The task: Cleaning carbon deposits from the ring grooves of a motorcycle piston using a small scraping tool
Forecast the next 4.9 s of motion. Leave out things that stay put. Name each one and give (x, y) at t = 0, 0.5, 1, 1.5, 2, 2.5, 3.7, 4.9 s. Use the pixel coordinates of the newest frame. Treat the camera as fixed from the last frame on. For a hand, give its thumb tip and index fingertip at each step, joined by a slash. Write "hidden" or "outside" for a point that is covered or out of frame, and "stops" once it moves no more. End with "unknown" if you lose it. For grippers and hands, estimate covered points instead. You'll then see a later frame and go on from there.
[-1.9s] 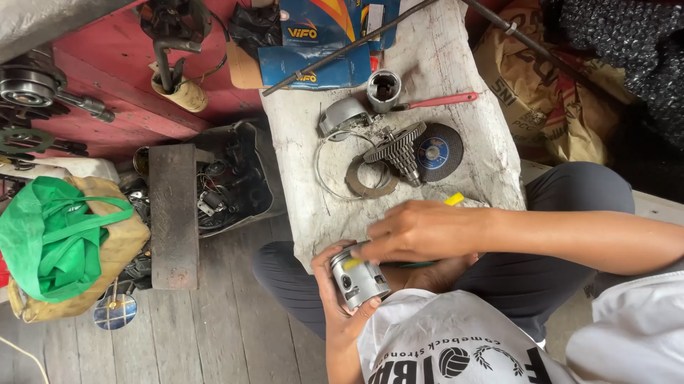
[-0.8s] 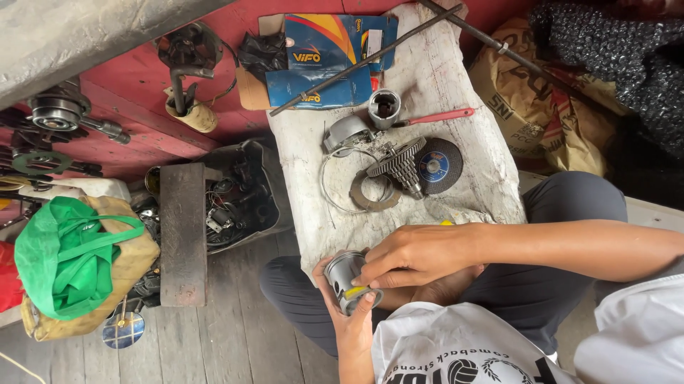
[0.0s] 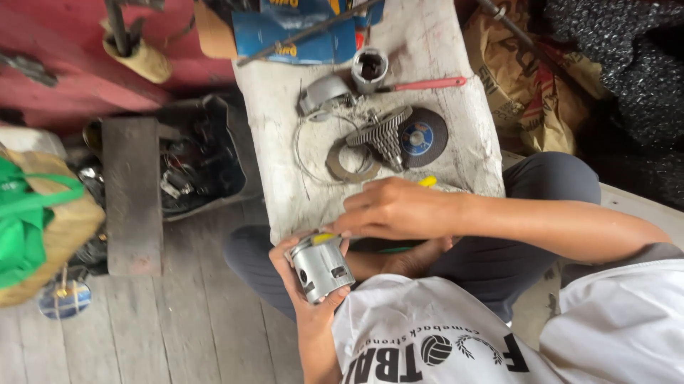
silver motorcycle piston: (321, 268) (322, 264) (326, 268) (323, 269) (320, 266) (302, 274) (322, 257) (319, 268)
thin yellow scraping tool: (374, 210) (380, 232) (383, 227) (381, 222) (381, 245) (380, 243) (381, 224) (378, 253)
left hand: (349, 289)/(296, 239) (358, 285)/(300, 235) (360, 294)/(302, 238) (344, 297)/(292, 240) (359, 279)/(289, 240) (329, 296)/(270, 250) (341, 295)/(293, 236) (359, 306)/(292, 241)
right hand: (351, 235)/(334, 229) (366, 259)/(342, 254) (361, 251)/(340, 248) (364, 245)/(348, 242) (367, 276)/(341, 275) (360, 271)/(337, 269) (351, 246)/(338, 249) (365, 276)/(344, 283)

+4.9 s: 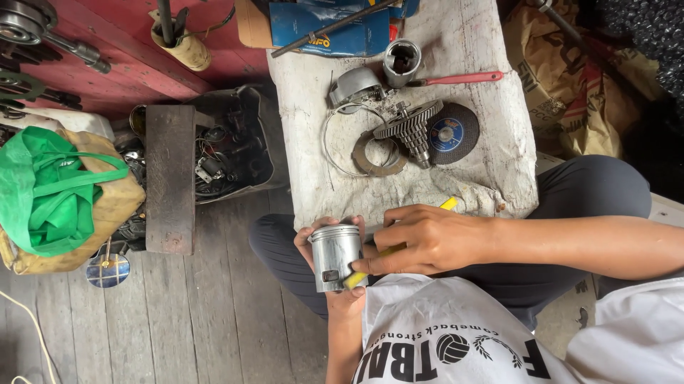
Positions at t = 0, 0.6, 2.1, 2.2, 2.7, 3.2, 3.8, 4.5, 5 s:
silver motorcycle piston: (338, 257) (344, 253) (342, 248) (342, 248) (348, 248) (350, 247) (358, 254) (341, 235) (368, 201)
thin yellow scraping tool: (399, 245) (402, 239) (400, 224) (402, 211) (401, 216) (403, 211) (403, 206) (402, 225) (414, 178)
left hand: (375, 297)/(313, 229) (388, 275)/(319, 225) (358, 268)/(321, 214) (367, 270)/(320, 215) (369, 268)/(323, 219) (371, 268)/(326, 220) (371, 278)/(346, 221) (347, 255)/(322, 220) (385, 216)/(345, 180)
right hand: (384, 266)/(363, 272) (384, 260)/(367, 266) (379, 249)/(359, 242) (373, 232)/(353, 220) (376, 236)/(365, 231) (377, 232)/(353, 223) (377, 224)/(353, 213) (371, 243)/(356, 244) (376, 184)/(367, 185)

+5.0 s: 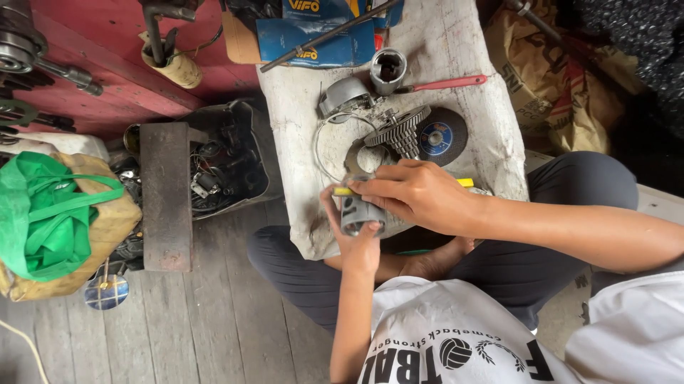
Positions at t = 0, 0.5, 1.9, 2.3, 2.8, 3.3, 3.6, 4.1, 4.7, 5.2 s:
silver motorcycle piston: (361, 211) (366, 198) (386, 199) (386, 200) (391, 203) (395, 203) (390, 204) (393, 202) (386, 200) (386, 202)
thin yellow scraping tool: (403, 187) (420, 185) (427, 182) (427, 179) (444, 173) (448, 182) (438, 179) (438, 169) (438, 166) (441, 178)
left hand: (378, 225)/(339, 191) (386, 237)/(355, 171) (410, 230)/(374, 172) (410, 228)/(375, 173) (420, 230)/(383, 173) (423, 229)/(387, 175) (416, 230)/(380, 175) (422, 229)/(384, 172) (415, 228)/(376, 171) (414, 230)/(374, 174)
right hand: (367, 195)/(358, 196) (381, 198)/(372, 203) (415, 190)/(396, 198) (416, 191)/(398, 196) (425, 188)/(415, 193) (425, 198)/(420, 202) (411, 196)/(408, 200) (412, 185)/(408, 189) (415, 179)/(404, 182) (421, 191)/(408, 198)

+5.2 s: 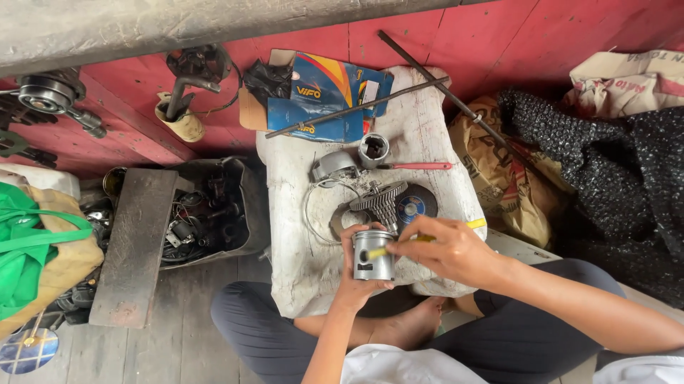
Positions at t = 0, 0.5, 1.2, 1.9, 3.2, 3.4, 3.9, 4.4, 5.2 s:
silver motorcycle piston: (373, 256) (377, 259) (387, 261) (390, 253) (363, 240) stops
thin yellow scraping tool: (425, 238) (429, 266) (424, 257) (424, 245) (419, 222) (407, 247) (406, 248) (398, 251) (411, 238)
left hand: (398, 285)/(363, 230) (405, 290)/(369, 232) (419, 293)/(379, 232) (385, 267)/(387, 229) (362, 236)/(358, 213) (373, 242)/(360, 216) (375, 249)/(362, 218) (371, 240)/(364, 217) (367, 241)/(362, 215)
right hand: (407, 248)/(396, 253) (410, 279)/(401, 284) (413, 278)/(394, 268) (407, 254)/(393, 258) (405, 225)/(390, 232) (394, 250)/(378, 260) (395, 253)/(377, 262) (386, 258)/(369, 264) (399, 243)/(385, 248)

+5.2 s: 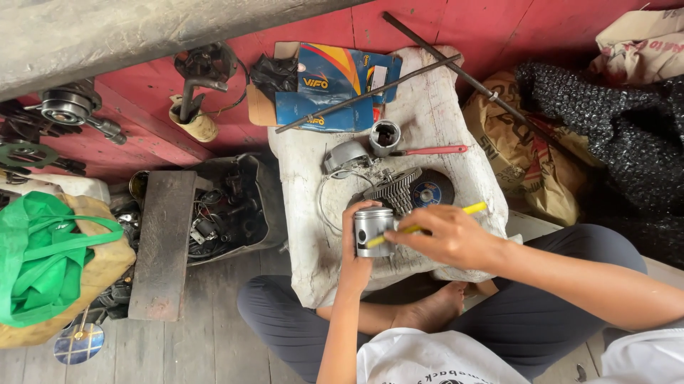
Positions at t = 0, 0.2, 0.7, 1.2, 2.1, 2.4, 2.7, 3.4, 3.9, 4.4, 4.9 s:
silver motorcycle piston: (375, 233) (377, 231) (378, 232) (375, 232) (386, 246) (384, 250) (381, 263) stops
thin yellow scraping tool: (422, 226) (423, 228) (418, 231) (418, 223) (424, 225) (422, 244) (424, 248) (420, 243) (427, 233) (430, 237) (417, 259)
left hand: (379, 232)/(372, 206) (381, 230)/(374, 205) (382, 238)/(376, 205) (369, 235)/(371, 205) (381, 259)/(383, 223) (382, 262)/(381, 222) (391, 267)/(377, 235) (386, 263)/(378, 231) (377, 259)/(377, 234) (379, 259)/(379, 235) (385, 263)/(382, 235)
right hand: (410, 232)/(397, 238) (408, 234)/(392, 241) (403, 239)/(390, 245) (403, 228)/(389, 234) (410, 228)/(391, 236) (409, 254)/(395, 260) (415, 262)/(392, 260) (410, 253)/(388, 253) (412, 241)/(398, 245) (412, 244)/(400, 250) (400, 269)/(392, 275)

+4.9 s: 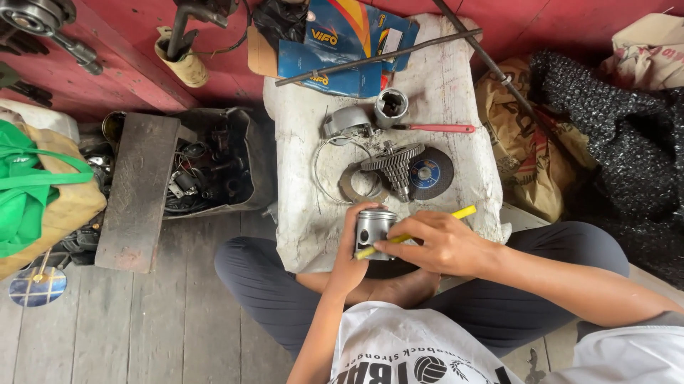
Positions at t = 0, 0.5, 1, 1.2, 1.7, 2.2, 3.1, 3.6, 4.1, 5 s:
thin yellow scraping tool: (414, 234) (420, 223) (428, 210) (417, 229) (419, 223) (427, 209) (418, 221) (419, 227) (427, 216) (435, 214)
left hand: (376, 234)/(376, 206) (367, 239)/(375, 202) (361, 244)/(371, 201) (363, 249)/(372, 201) (366, 243)/(372, 201) (368, 235)/(372, 202) (366, 244)/(373, 202) (370, 239)/(373, 203) (373, 228)/(373, 201) (367, 236)/(371, 202)
right hand: (395, 242)/(385, 248) (400, 233)/(387, 238) (407, 216)/(394, 218) (399, 238)/(385, 242) (401, 232)/(387, 236) (407, 214)/(394, 218) (402, 228)/(388, 234) (402, 234)/(388, 240) (409, 222)/(397, 227) (415, 216)/(403, 223)

